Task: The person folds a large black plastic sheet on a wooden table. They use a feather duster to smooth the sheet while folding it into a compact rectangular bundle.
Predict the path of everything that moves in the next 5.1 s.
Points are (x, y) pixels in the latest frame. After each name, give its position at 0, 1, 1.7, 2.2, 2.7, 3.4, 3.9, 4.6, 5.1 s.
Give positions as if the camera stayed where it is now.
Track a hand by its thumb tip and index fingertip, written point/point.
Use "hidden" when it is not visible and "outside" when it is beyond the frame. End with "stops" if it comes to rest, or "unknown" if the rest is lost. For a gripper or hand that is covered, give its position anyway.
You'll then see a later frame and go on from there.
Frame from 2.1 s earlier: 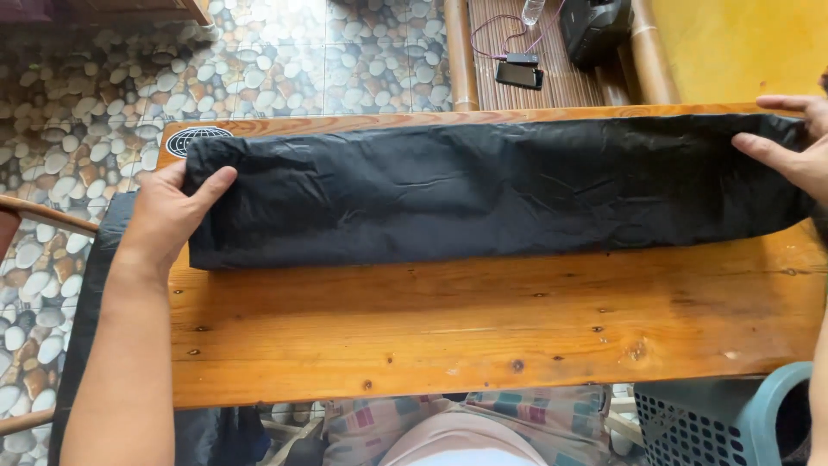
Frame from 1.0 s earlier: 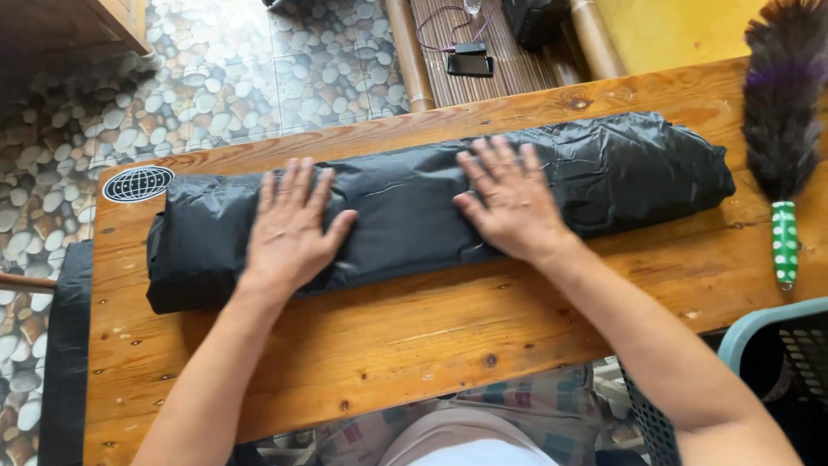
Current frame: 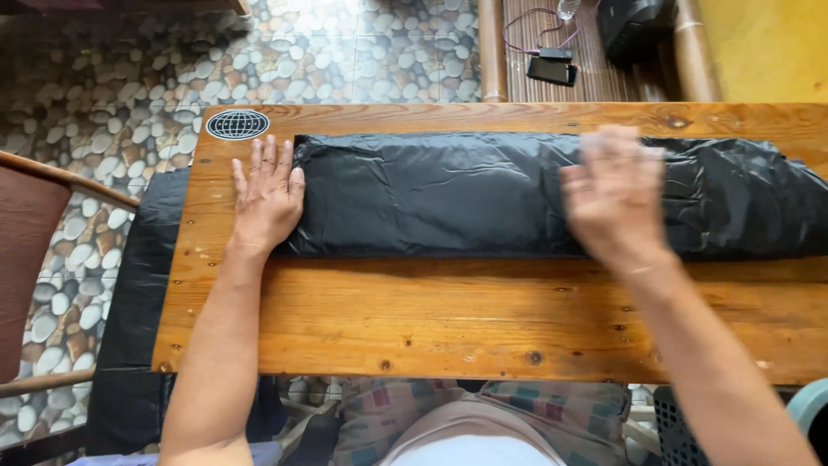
large black plastic sheet: (543, 197) (527, 195) (532, 197) (507, 205) (512, 202) (505, 198) (505, 197) (518, 197) (499, 201)
feather duster with green handle: outside outside outside outside outside (629, 230) (555, 223) (346, 274) outside
left hand: (299, 172)/(289, 144) (417, 185)/(397, 147) (365, 185)/(331, 148) (364, 186)/(328, 148) (364, 185)/(328, 146) (363, 186)/(327, 146) (326, 160)/(303, 134) (285, 154)/(264, 135) (334, 179)/(291, 146)
right hand: (565, 175)/(581, 143) (397, 200)/(395, 160) (460, 192)/(469, 156) (715, 160)/(730, 135) outside (687, 351)/(691, 308) (564, 357)/(575, 301) (427, 379)/(415, 329) outside

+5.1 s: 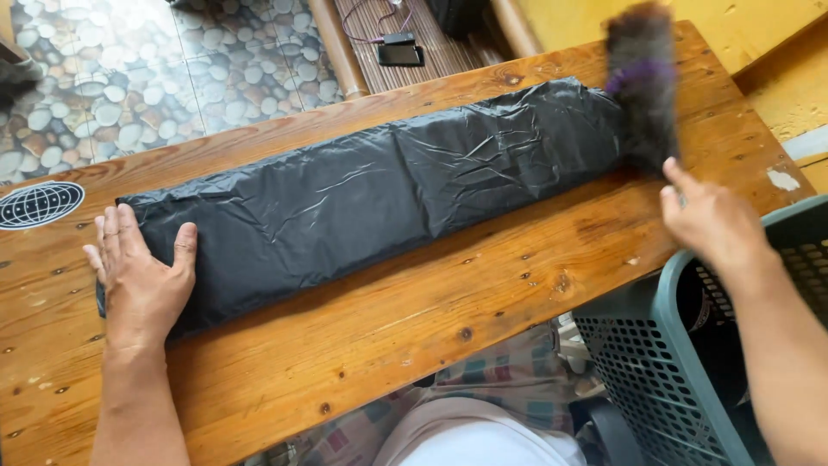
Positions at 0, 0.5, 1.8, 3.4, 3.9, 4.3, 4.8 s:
large black plastic sheet: (382, 194) (387, 196) (434, 175) (411, 193) (404, 201) (387, 198) (372, 206)
feather duster with green handle: (651, 114) (715, 85) (715, 85) hidden hidden hidden hidden
left hand: (189, 229)/(120, 207) (281, 206)/(222, 153) (440, 170)/(405, 130) (175, 236)/(161, 209) (174, 234)/(164, 208) (166, 231)/(159, 206) (169, 230)/(160, 205)
right hand: (665, 190)/(667, 162) (626, 115)/(636, 84) (549, 111)/(546, 84) (591, 85)/(575, 78) unknown

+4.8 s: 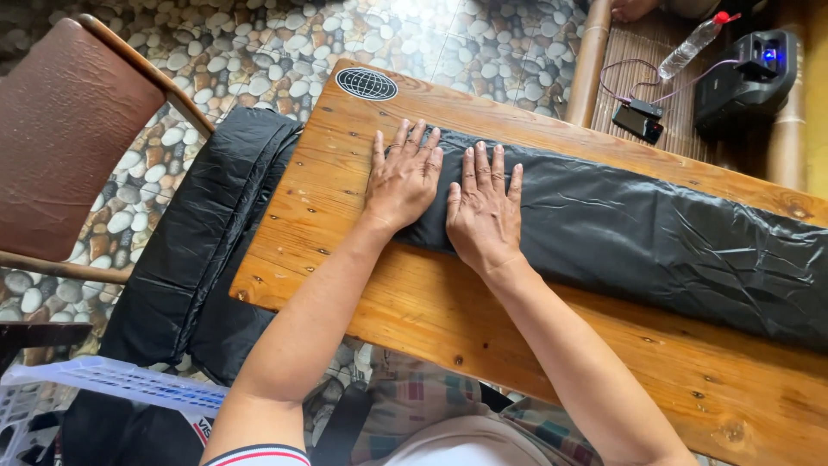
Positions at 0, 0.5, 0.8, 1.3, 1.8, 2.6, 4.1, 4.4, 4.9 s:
large black plastic sheet: (608, 236) (605, 231) (602, 230) (611, 232) (630, 235) (641, 240) (670, 253) stops
left hand: (442, 153)/(440, 131) (440, 150)/(438, 129) (419, 137)/(403, 119) (396, 220)/(344, 204) (429, 225)/(414, 228) (459, 202)/(432, 190) (465, 241)/(488, 193) (464, 243)/(465, 188) (454, 241)/(476, 190)
right hand: (452, 187)/(469, 152) (457, 190)/(470, 155) (458, 192)/(471, 156) (461, 192)/(474, 155) (463, 193)/(475, 155) (463, 194)/(475, 155) (493, 160)/(511, 148) (503, 169)/(512, 154) (500, 186)/(524, 148)

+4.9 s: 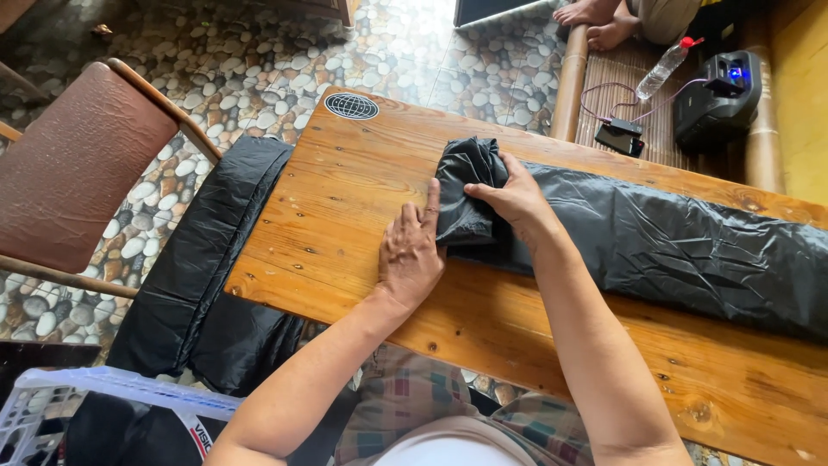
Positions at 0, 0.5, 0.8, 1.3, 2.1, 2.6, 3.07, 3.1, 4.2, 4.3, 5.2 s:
large black plastic sheet: (621, 236) (622, 238) (626, 239) (638, 240) (631, 235) (640, 239) (643, 239) (644, 240) (652, 240) (659, 242) (659, 243)
left hand: (427, 239)/(442, 190) (431, 240)/(453, 196) (436, 244)/(457, 201) (438, 250)/(456, 191) (510, 202)/(499, 167) (495, 207)/(502, 166) (469, 173)/(448, 141) (469, 174)/(445, 150) (486, 229)/(460, 204) (495, 238)/(462, 203) (476, 213)/(468, 211)
right hand: (465, 186)/(488, 154) (479, 201)/(504, 162) (489, 209)/(496, 156) (469, 218)/(482, 183) (546, 185)/(562, 147) (479, 190)/(498, 165) (487, 190)/(502, 166) (488, 190)/(502, 166) (518, 182)/(516, 162) (532, 183)/(522, 162) (499, 211)/(503, 184)

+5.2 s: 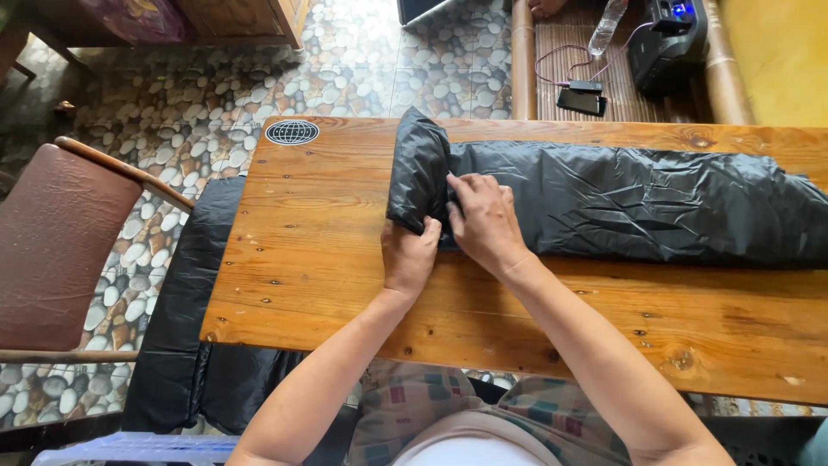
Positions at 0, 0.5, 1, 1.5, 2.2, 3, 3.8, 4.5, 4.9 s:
large black plastic sheet: (608, 203) (624, 205) (629, 206) (633, 206) (636, 203) (634, 203) (629, 198) stops
left hand: (427, 211)/(421, 211) (453, 231)/(431, 183) (465, 242)/(455, 186) (455, 243)/(456, 194) (459, 192)/(452, 181) (474, 146)/(456, 144) (501, 172)/(499, 147) (502, 174)/(499, 149) (491, 158)/(478, 129)
right hand: (450, 204)/(448, 177) (455, 217)/(453, 205) (475, 182)/(493, 162) (499, 192)/(515, 154) (514, 201)/(523, 154) (514, 209)/(507, 161) (507, 210)/(504, 170) (532, 195)/(529, 168) (504, 198)/(506, 172)

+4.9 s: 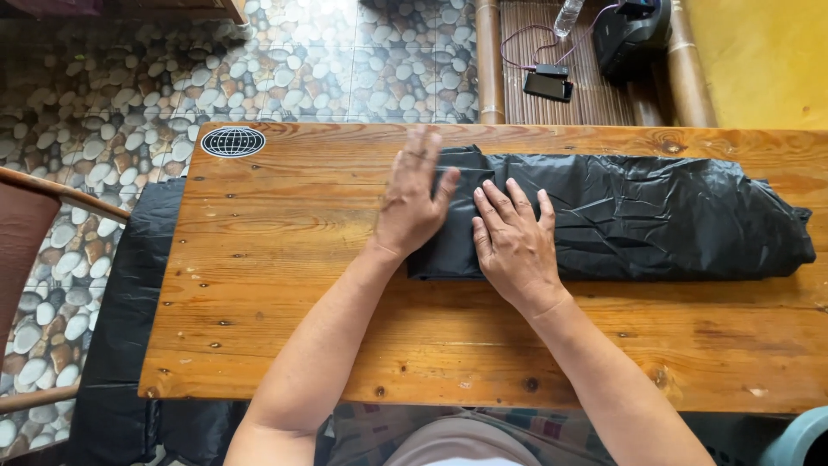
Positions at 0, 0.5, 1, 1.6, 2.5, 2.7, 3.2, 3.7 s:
left hand: (457, 174)/(441, 140) (439, 173)/(418, 160) (437, 171)/(417, 159) (444, 168)/(437, 165) (434, 172)/(421, 138) (434, 176)/(420, 144) (423, 168)/(398, 152) (449, 196)/(446, 155)
right hand: (473, 219)/(473, 189) (475, 218)/(474, 192) (452, 169)/(461, 136) (457, 171)/(466, 137) (437, 219)/(444, 176) (473, 207)/(491, 169) (476, 219)/(497, 189) (491, 208)/(513, 171)

